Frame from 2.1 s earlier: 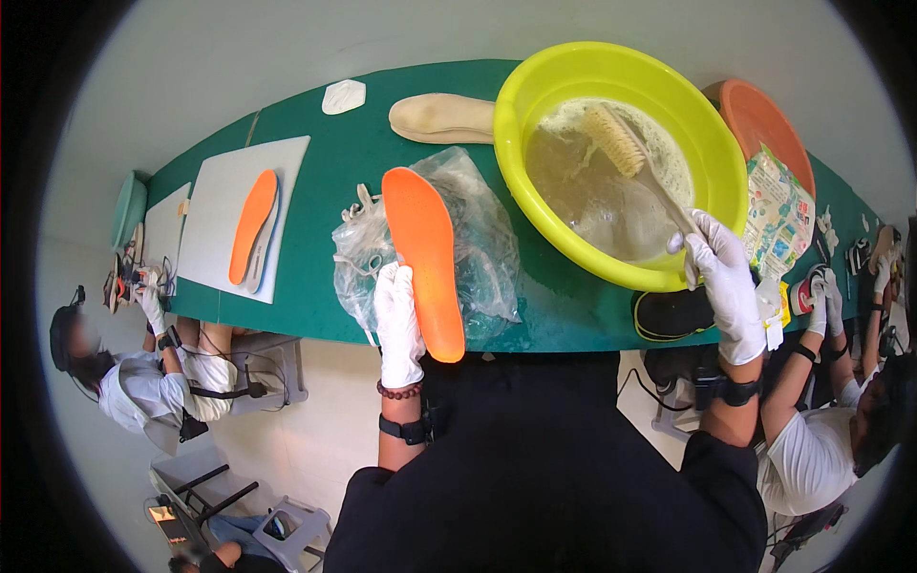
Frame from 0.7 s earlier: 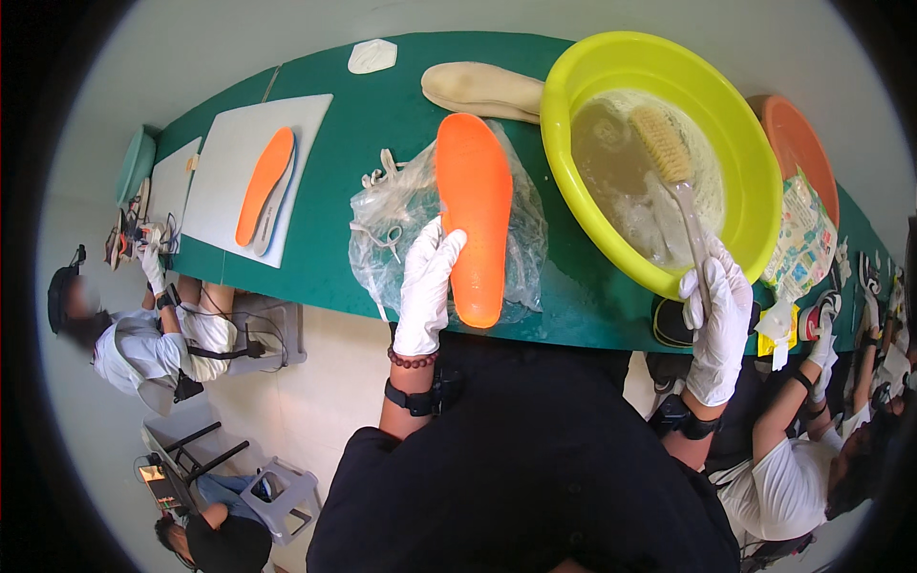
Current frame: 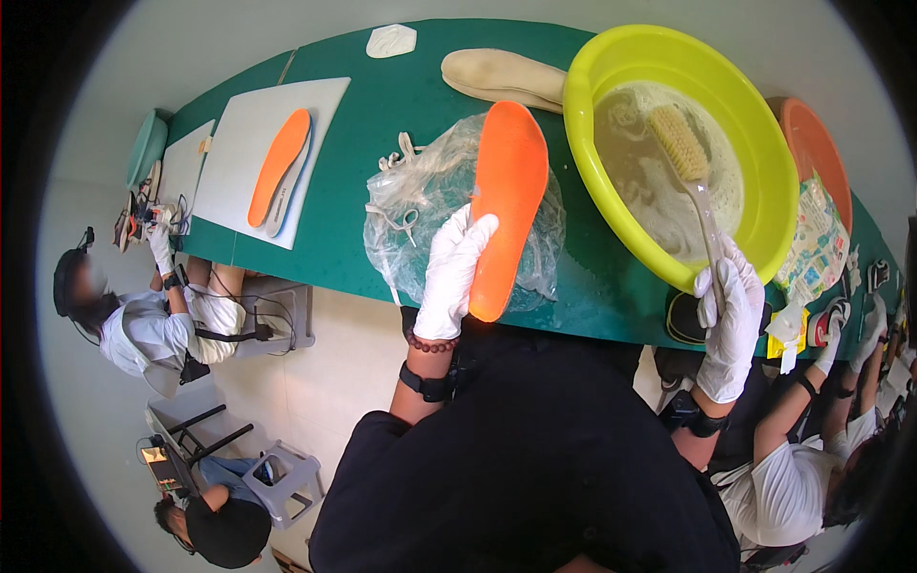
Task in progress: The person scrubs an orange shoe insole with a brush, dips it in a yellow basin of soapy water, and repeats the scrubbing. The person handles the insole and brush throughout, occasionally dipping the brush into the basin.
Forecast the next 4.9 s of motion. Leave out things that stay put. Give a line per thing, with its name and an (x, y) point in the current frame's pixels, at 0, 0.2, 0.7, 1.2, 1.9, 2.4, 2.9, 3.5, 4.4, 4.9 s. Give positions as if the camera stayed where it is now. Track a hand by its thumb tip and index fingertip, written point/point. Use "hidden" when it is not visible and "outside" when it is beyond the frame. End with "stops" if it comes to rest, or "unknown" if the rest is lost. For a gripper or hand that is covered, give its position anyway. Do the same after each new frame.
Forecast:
orange insole with gray underside: (507, 208) (507, 206) (493, 204) (490, 210) (491, 202) (501, 201) (503, 196) (498, 184) (466, 155) (464, 169)
long-handled beige scrub brush: (699, 190) (698, 191) (707, 185) (721, 173) (533, 216) (536, 220) (541, 217) (529, 218) (535, 227) (544, 239)
left hand: (488, 215)/(496, 207) (476, 217)/(487, 219) (487, 221)/(481, 198) (454, 214)/(472, 202) (456, 209)/(479, 198) (494, 218)/(498, 184) (507, 220)/(501, 183) (501, 212)/(507, 174) (448, 176)/(476, 149) (435, 197)/(473, 178)

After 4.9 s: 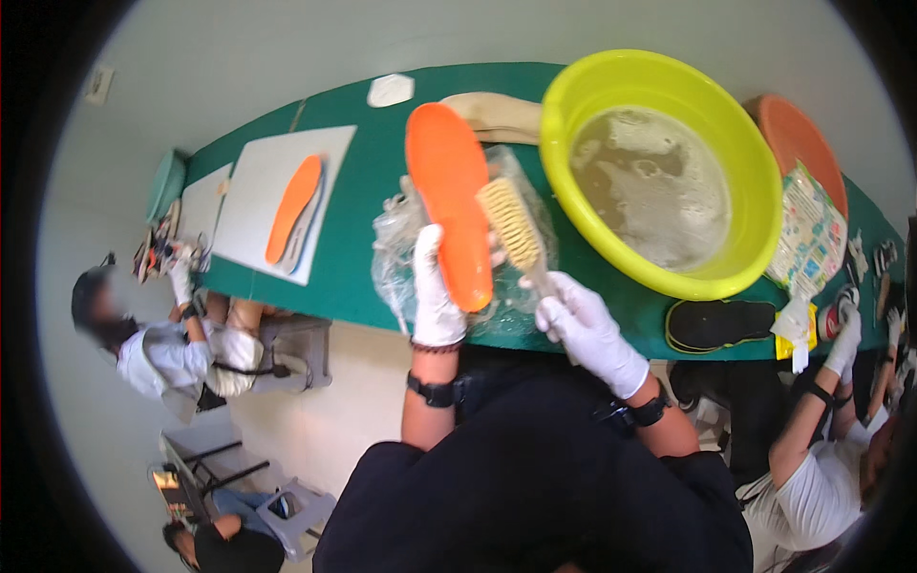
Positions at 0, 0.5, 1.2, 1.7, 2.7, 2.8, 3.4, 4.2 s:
orange insole with gray underside: (454, 203) (450, 256) (449, 229) (456, 234) (452, 238) (450, 237) (474, 237) (447, 238)
long-handled beige scrub brush: (530, 261) (542, 278) (550, 264) (525, 261) (535, 257) (535, 256) (487, 292) (664, 190)
left hand: (429, 230)/(464, 212) (448, 253)/(443, 229) (450, 244)/(449, 210) (455, 253)/(446, 219) (495, 282)/(464, 241) (494, 281)/(465, 241) (457, 257)/(471, 243) (441, 261)/(468, 219)
right hand: (545, 304)/(524, 288) (553, 316)/(533, 299) (548, 306)/(540, 284) (514, 311)/(520, 300) (525, 298)/(529, 285) (523, 297)/(526, 284) (523, 312)/(517, 294) (699, 219)/(668, 187)

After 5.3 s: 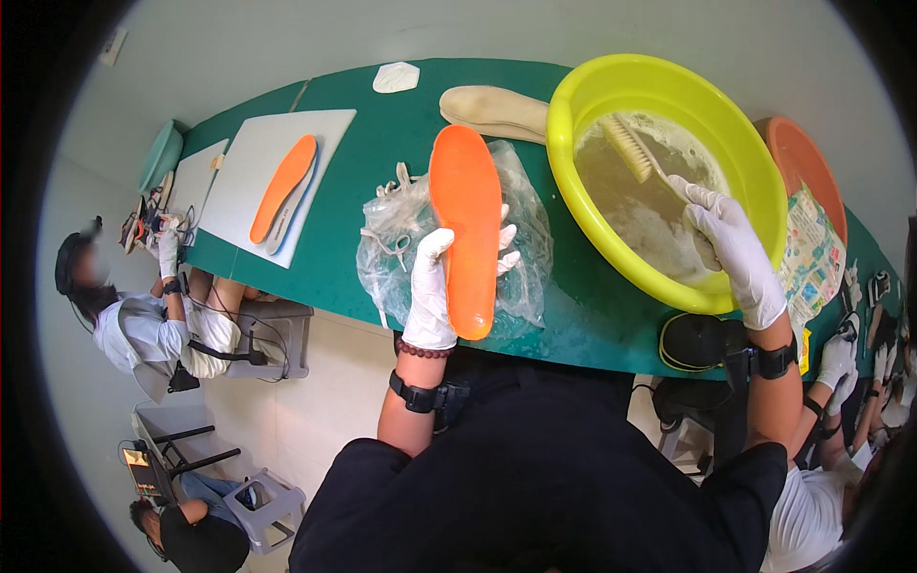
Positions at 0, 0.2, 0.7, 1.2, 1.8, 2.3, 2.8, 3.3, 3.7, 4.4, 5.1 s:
orange insole with gray underside: (470, 229) (478, 229) (463, 240) (464, 251) (441, 227) (445, 219) (416, 211) (429, 222) (458, 222) (444, 212) (426, 212)
long-handled beige scrub brush: (653, 172) (642, 164) (487, 235) (493, 246) (459, 224) (456, 203) (442, 222) (441, 218) (462, 182) (464, 205) (461, 226)
left hand: (451, 233)/(484, 199) (461, 235)/(493, 199) (421, 221)/(472, 200) (413, 198)/(469, 185) (388, 187)/(452, 168) (400, 173)/(460, 161) (387, 166)/(433, 161) (408, 174)/(448, 175) (427, 173)/(457, 167) (394, 171)/(451, 161) (381, 184)/(428, 166)
right hand: (690, 219)/(674, 192) (676, 216)/(667, 177) (514, 295)/(503, 237) (518, 287)/(515, 231) (485, 261)/(473, 211) (473, 237)/(465, 192) (462, 244)/(451, 218) (459, 229)/(448, 214) (475, 212)/(471, 188) (484, 240)/(473, 198) (483, 263)/(466, 219)

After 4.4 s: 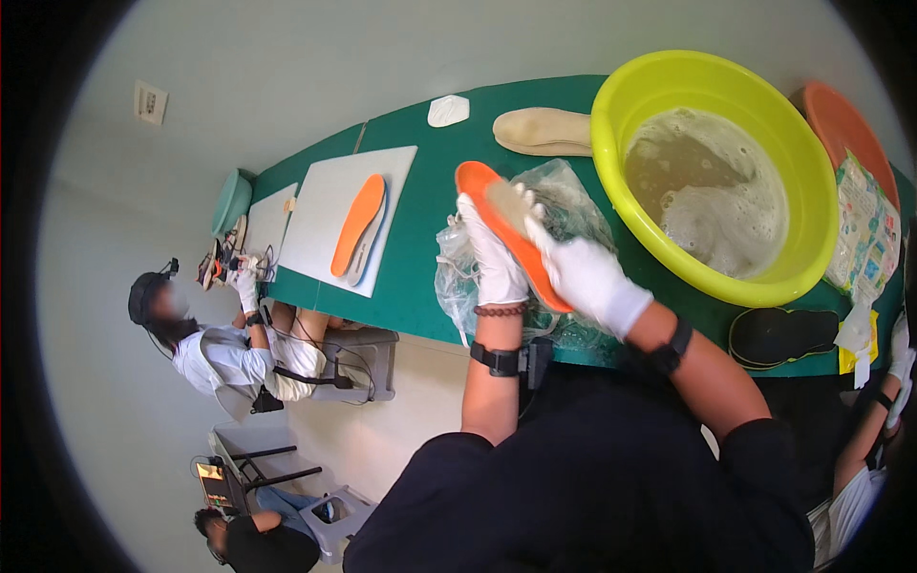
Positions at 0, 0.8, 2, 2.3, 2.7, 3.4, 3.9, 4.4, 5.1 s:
orange insole with gray underside: (512, 235) (495, 236) (471, 219) (465, 211) (478, 216) (451, 218) (464, 216) (451, 226) (450, 225)
long-handled beige scrub brush: (529, 226) (529, 247) (537, 281) (527, 270) (530, 269) (540, 290) (535, 265) (532, 289) (516, 276)
left hand: (460, 202)/(512, 186) (450, 215)/(491, 194) (454, 220)/(493, 212) (448, 215)/(490, 204) (457, 220)/(496, 212) (434, 226)/(471, 207) (440, 226)/(491, 196) (426, 230)/(469, 208) (433, 232)/(474, 202)
right hand: (551, 258)/(537, 219) (552, 279)/(533, 240) (561, 317)/(549, 282) (566, 316)/(552, 280) (570, 312)/(558, 279) (582, 351)/(562, 303) (573, 319)/(558, 279) (574, 342)/(556, 295) (560, 333)/(539, 291)

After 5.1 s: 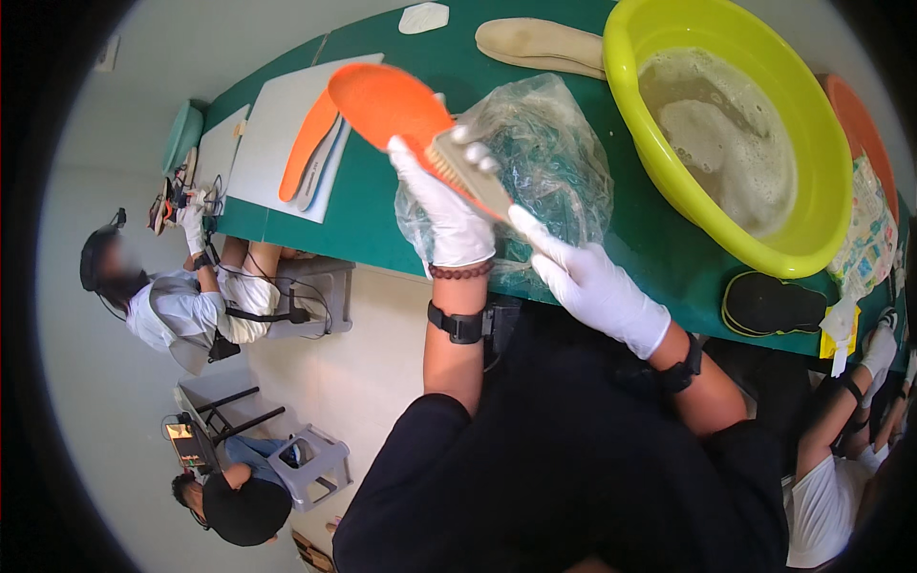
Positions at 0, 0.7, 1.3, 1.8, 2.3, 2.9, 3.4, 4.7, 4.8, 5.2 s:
orange insole with gray underside: (417, 135) (462, 122) (420, 140) (415, 142) (418, 144) (457, 136) (471, 124) (468, 140) (480, 137) (443, 138)
long-handled beige scrub brush: (494, 198) (502, 177) (511, 218) (505, 225) (524, 232) (529, 216) (523, 192) (557, 151) (557, 141) (554, 181)
left hand: (396, 142)/(448, 110) (438, 131)/(499, 101) (386, 148)/(432, 109) (382, 147)/(437, 101) (393, 150)/(441, 113) (423, 153)/(483, 130) (439, 149)/(502, 138) (466, 150)/(479, 126) (499, 153)/(506, 123) (373, 116)/(421, 87)
right hand: (545, 269)/(521, 217) (547, 260)/(532, 211) (549, 271)/(533, 218) (554, 280)/(534, 230) (566, 289)/(546, 238) (571, 279)/(555, 232) (563, 257)/(547, 206) (564, 221)/(576, 170) (558, 212)/(576, 157) (582, 244)/(580, 193)

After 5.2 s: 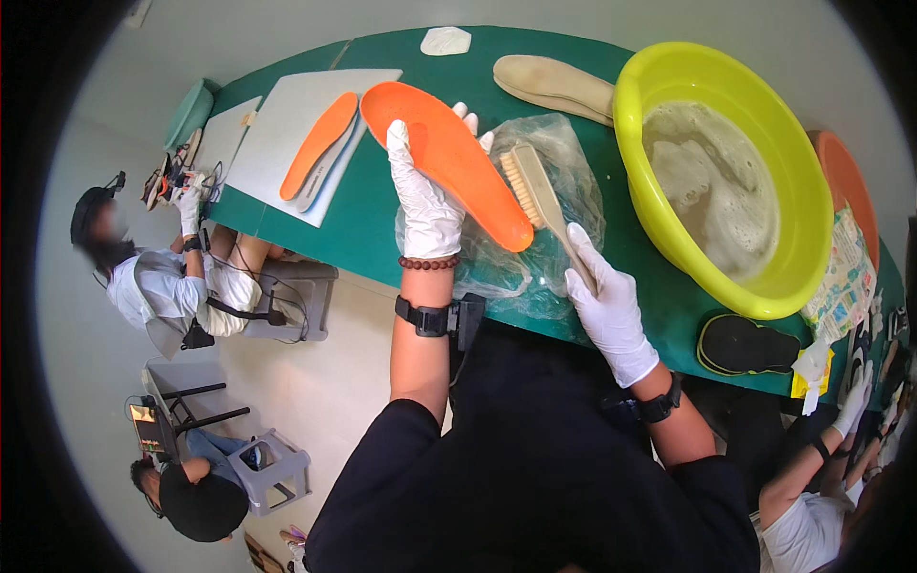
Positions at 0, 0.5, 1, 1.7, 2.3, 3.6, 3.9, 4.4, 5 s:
orange insole with gray underside: (451, 160) (474, 170) (486, 177) (491, 196) (469, 186) (716, 76) (725, 178) (718, 186) (700, 163)
long-handled beige scrub brush: (550, 215) (509, 200) (502, 168) (517, 193) (526, 235) (566, 283) (581, 279) (589, 280) (588, 274)
left hand: (390, 129)/(437, 108) (417, 136)/(484, 123) (428, 140)/(500, 135) (461, 144)/(500, 144) (427, 146)/(466, 131) (702, 146)/(694, 55) (715, 185)/(732, 136) (665, 187)/(727, 184) (670, 176)/(682, 183)
right hand: (570, 276)/(573, 228) (533, 245)/(522, 202) (529, 225)/(517, 183) (540, 245)/(528, 194) (554, 276)/(546, 228) (593, 337)/(590, 290) (600, 337)/(601, 287) (609, 335)/(606, 289) (608, 333)/(604, 290)

